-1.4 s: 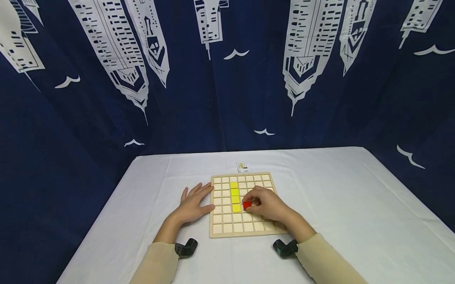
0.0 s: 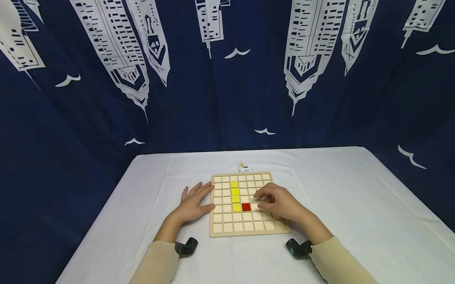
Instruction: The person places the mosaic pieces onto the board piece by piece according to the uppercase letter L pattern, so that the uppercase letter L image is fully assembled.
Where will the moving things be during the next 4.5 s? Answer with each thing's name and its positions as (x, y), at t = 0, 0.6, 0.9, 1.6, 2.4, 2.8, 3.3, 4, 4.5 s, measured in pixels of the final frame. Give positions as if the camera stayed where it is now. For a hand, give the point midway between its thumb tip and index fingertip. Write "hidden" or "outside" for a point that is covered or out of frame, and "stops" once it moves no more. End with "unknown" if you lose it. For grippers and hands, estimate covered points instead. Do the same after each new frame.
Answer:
red square mosaic tile: hidden (290, 215) (290, 215) (289, 214) (288, 211) (288, 212) (285, 205) (271, 204) (258, 205)
right hand: (261, 202) (277, 200) (280, 201) (291, 213) (292, 213) (292, 213) (288, 208) (274, 206) (261, 207)

